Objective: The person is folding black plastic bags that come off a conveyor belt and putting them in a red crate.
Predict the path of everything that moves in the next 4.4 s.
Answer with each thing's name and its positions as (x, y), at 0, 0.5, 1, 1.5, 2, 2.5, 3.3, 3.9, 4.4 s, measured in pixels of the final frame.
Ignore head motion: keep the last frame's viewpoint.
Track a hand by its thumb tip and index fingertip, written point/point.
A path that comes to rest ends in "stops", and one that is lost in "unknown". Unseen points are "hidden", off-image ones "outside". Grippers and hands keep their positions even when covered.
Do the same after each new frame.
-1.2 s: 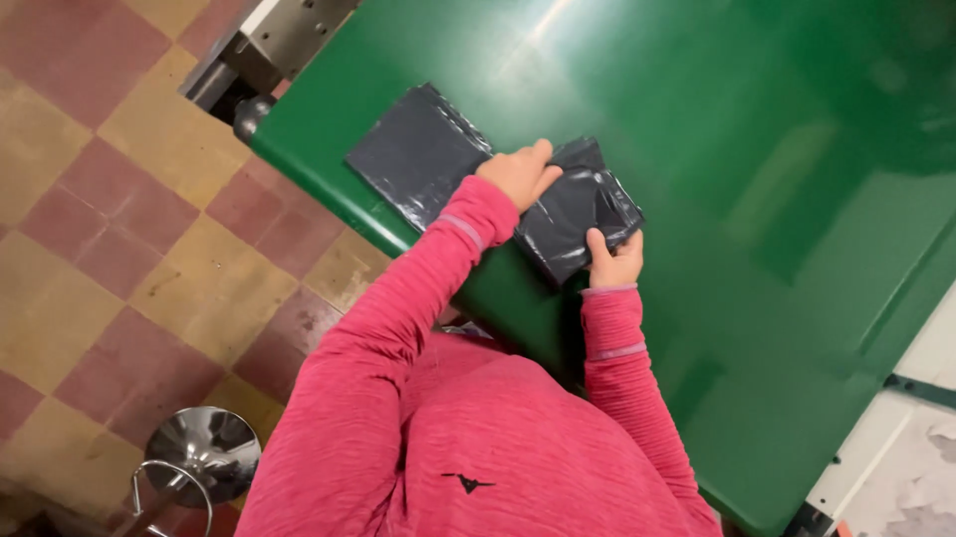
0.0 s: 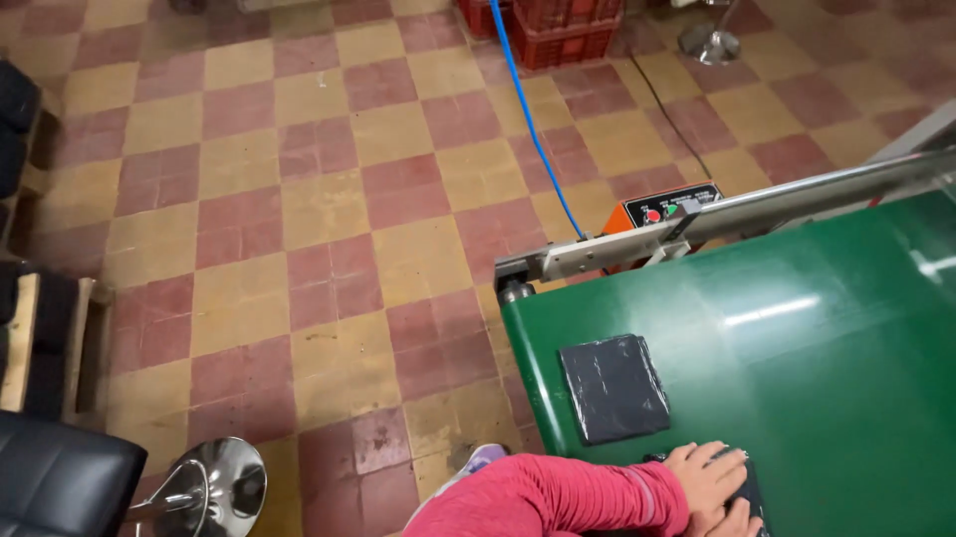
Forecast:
folded black plastic bag: (714, 492) (740, 490) outside (649, 458) (656, 461) (645, 478) outside outside outside
left hand: (729, 500)/(743, 471) (749, 469)/(745, 438) outside/(768, 505) (623, 424)/(618, 404) (631, 426)/(621, 405) (651, 451)/(639, 410) outside outside outside

